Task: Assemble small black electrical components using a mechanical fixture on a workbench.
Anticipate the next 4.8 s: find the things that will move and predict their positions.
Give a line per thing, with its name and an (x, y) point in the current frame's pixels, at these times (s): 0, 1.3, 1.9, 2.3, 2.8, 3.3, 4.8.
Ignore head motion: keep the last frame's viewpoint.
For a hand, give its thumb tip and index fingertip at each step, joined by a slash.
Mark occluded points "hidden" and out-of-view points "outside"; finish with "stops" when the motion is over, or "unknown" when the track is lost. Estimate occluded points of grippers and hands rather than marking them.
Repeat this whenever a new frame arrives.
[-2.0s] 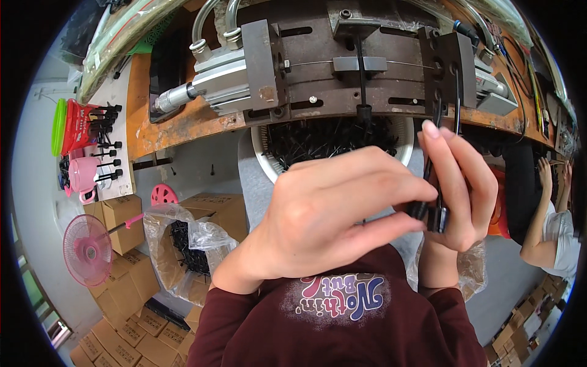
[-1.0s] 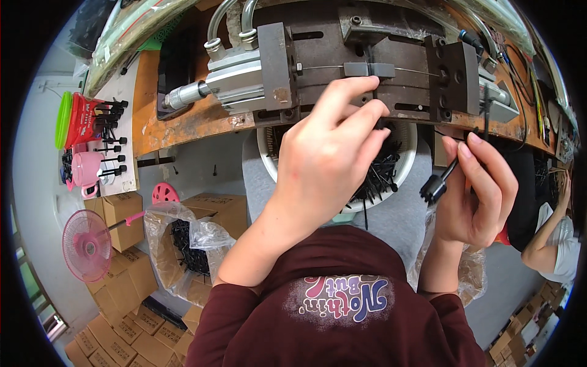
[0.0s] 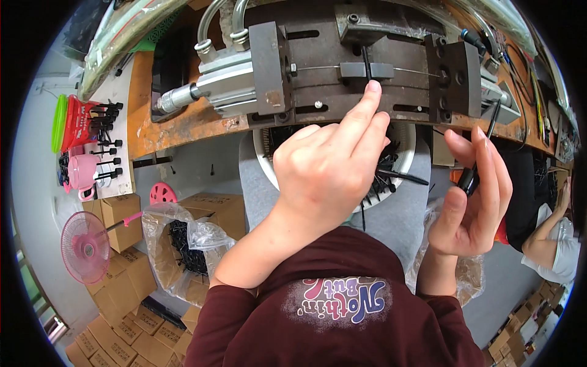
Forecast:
black plastic brush wand: (483, 147) (369, 83) hidden hidden hidden hidden hidden
black plastic brush wand: hidden hidden (320, 196) (331, 262) (328, 300) (326, 305) (240, 295)
black plastic brush wand: (363, 215) (363, 215) (359, 209) (383, 213) (403, 214) (402, 216) (232, 236)
left hand: (379, 144)/(376, 121) (332, 199)/(336, 181) (334, 194)/(334, 177) (357, 254)/(367, 229) (356, 266)/(368, 256) (353, 266)/(365, 258) (284, 261)/(267, 248)
right hand: (444, 179)/(481, 143) (381, 127)/(380, 112) (365, 226)/(361, 220) (400, 189)/(387, 195) (421, 181)/(402, 190) (423, 188)/(403, 198) unknown

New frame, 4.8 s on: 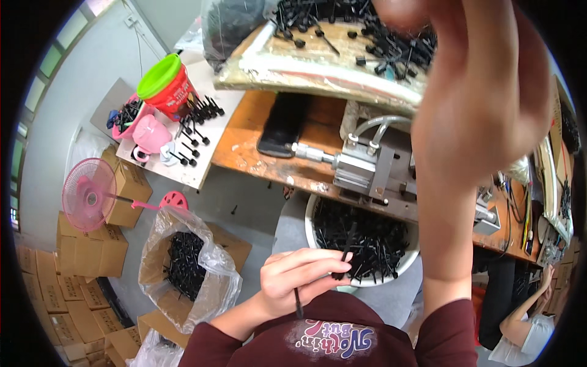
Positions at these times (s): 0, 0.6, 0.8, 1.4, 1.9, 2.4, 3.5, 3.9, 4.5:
black plastic brush wand: (298, 301) (298, 219) (315, 223) (314, 224) (261, 213) (241, 127) (257, 116) stops
black plastic brush wand: (348, 248) (335, 229) (357, 248) (313, 183) hidden hidden hidden hidden hidden
bunch of black plastic wands: hidden hidden hidden hidden hidden hidden (448, 89) (477, 74) (396, 232)
left hand: (343, 283)/(342, 268) (321, 215)/(338, 219) (336, 223)/(351, 237) (328, 223)/(330, 227) (247, 216)/(267, 209) (239, 131)/(237, 126) (304, 198)/(286, 160) (356, 213)/(353, 172) (394, 257)/(393, 223)
right hand: (455, 32)/(428, 4) (312, 166)/(315, 161) (304, 197)/(308, 202) (328, 132)/(321, 147) outside (394, 150)/(384, 145) (462, 101)/(455, 85) (467, 84)/(470, 69) (408, 232)/(422, 216)

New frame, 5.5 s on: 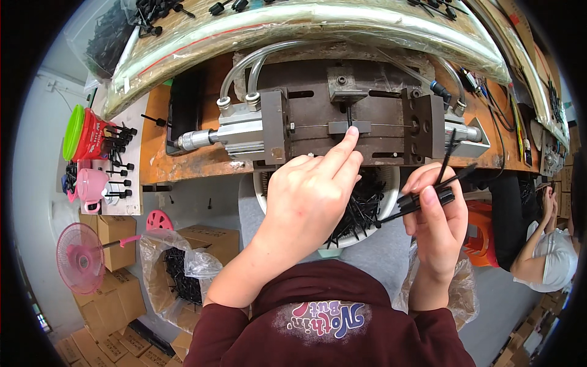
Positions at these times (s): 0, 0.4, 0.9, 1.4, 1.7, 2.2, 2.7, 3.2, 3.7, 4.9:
bunch of black plastic wands: (429, 195) (409, 192) (414, 191) (443, 199) (442, 212) (452, 183) (426, 184) (416, 189) (404, 205) (353, 118)
black plastic brush wand: hidden hidden (381, 206) (352, 123) (352, 123) hidden hidden hidden hidden hidden
black plastic brush wand: hidden hidden hidden hidden hidden (357, 147) (353, 119) (350, 121) (351, 132) hidden
left hand: (348, 180)/(352, 161) (350, 178)/(351, 160) (367, 221)/(379, 193) (352, 179)/(354, 162) (359, 185)/(360, 164) (354, 197)/(359, 178) (353, 176)/(354, 159) (349, 180)/(353, 160) (364, 196)/(365, 176) (354, 178)/(356, 162)
right hand: (427, 187)/(421, 184) (398, 188)/(396, 192) (410, 171)/(399, 180) (421, 197)/(414, 183) (420, 193)/(421, 177) (421, 182)/(411, 174) (425, 194)/(405, 186) (410, 195)/(397, 188) (396, 203)/(402, 213) (281, 7)/outside

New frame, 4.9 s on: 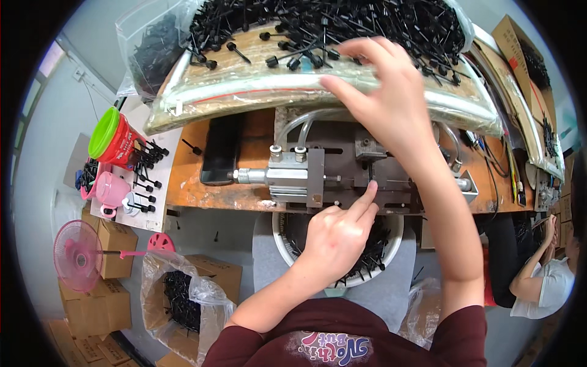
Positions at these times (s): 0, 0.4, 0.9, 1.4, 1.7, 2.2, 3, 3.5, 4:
bunch of black plastic wands: hidden (310, 44) (367, 44) (403, 36) (413, 31) (435, 21) (390, 166) (373, 242) (333, 245)
left hand: (367, 223)/(371, 210) (372, 293)/(385, 264) (363, 293)/(370, 256) (361, 293)/(369, 256) (363, 295)/(372, 257) (367, 256)/(366, 206) (387, 104)/(406, 107) (364, 225)/(380, 218) (336, 241)/(346, 217)
right hand: (330, 79)/(349, 55) (300, 49)/(323, 26) (375, 61)/(365, 45) (391, 43)/(389, 39) (411, 22)/(408, 20) (440, 15)/(431, 9) (437, 134)/(423, 122) (413, 214)/(398, 199) (404, 217)/(406, 198)

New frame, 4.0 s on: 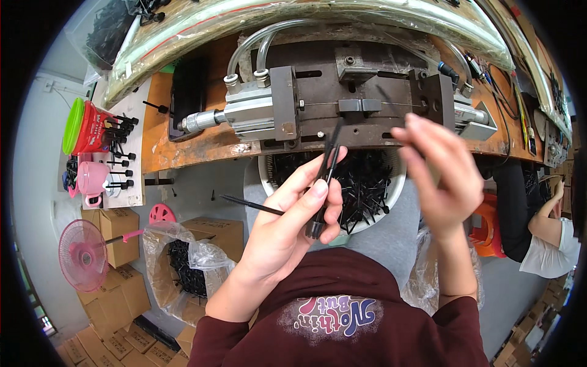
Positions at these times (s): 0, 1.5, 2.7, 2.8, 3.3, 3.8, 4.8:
bunch of black plastic wands: (321, 188) (319, 167) (273, 171) (273, 170) (288, 174) (286, 175) (307, 192)
black plastic brush wand: hidden (356, 173) (362, 103) (361, 104) hidden hidden hidden
black plastic brush wand: hidden hidden hidden hidden (374, 124) (361, 105) hidden
left hand: (323, 182)/(336, 151) (327, 167)/(345, 174) (275, 159)/(300, 169) (276, 158)/(300, 167) (311, 163)/(322, 141) (299, 157)/(328, 151) (346, 231)/(342, 155)
right hand: (410, 148)/(411, 122) (372, 220)/(376, 191) (378, 161)/(377, 147) (371, 169)/(373, 152) (377, 171)/(381, 151) (370, 161)/(372, 144) (373, 164)/(371, 147)

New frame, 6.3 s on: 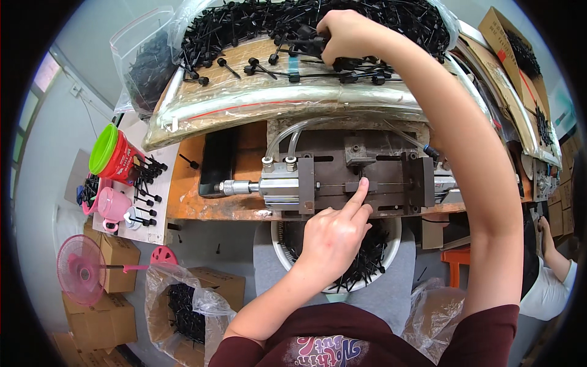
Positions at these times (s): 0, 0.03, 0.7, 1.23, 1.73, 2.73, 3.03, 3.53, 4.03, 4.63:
bunch of black plastic wands: (319, 41) (321, 39) (397, 16) (427, 171) (447, 199) (447, 208) (453, 220) (413, 211) (442, 229) (417, 224)
black plastic brush wand: hidden hidden hidden (369, 240) (361, 184) hidden hidden hidden hidden hidden
black plastic brush wand: hidden hidden hidden hidden hidden (363, 194) (361, 182) (361, 195) hidden hidden
black plastic brush wand: hidden hidden hidden hidden hidden hidden hidden (398, 258) (362, 185) (362, 195)
left hand: (364, 228)/(363, 216) (363, 228)/(362, 216) (370, 248)/(369, 219) (356, 261)/(359, 230) (360, 232)/(362, 217) (361, 242)/(363, 224) (359, 229)/(361, 215) (390, 286)/(397, 254) (360, 232)/(362, 218) (386, 267)/(391, 237)
right hand: (331, 60)/(326, 42) (331, 58)/(327, 40) (385, 15)/(383, 14) (412, 177)/(409, 166) (441, 201)/(439, 190) (436, 210)/(441, 196) (435, 217)/(444, 209) (398, 235)/(400, 220) (426, 224)/(443, 221) (401, 245)/(401, 235)

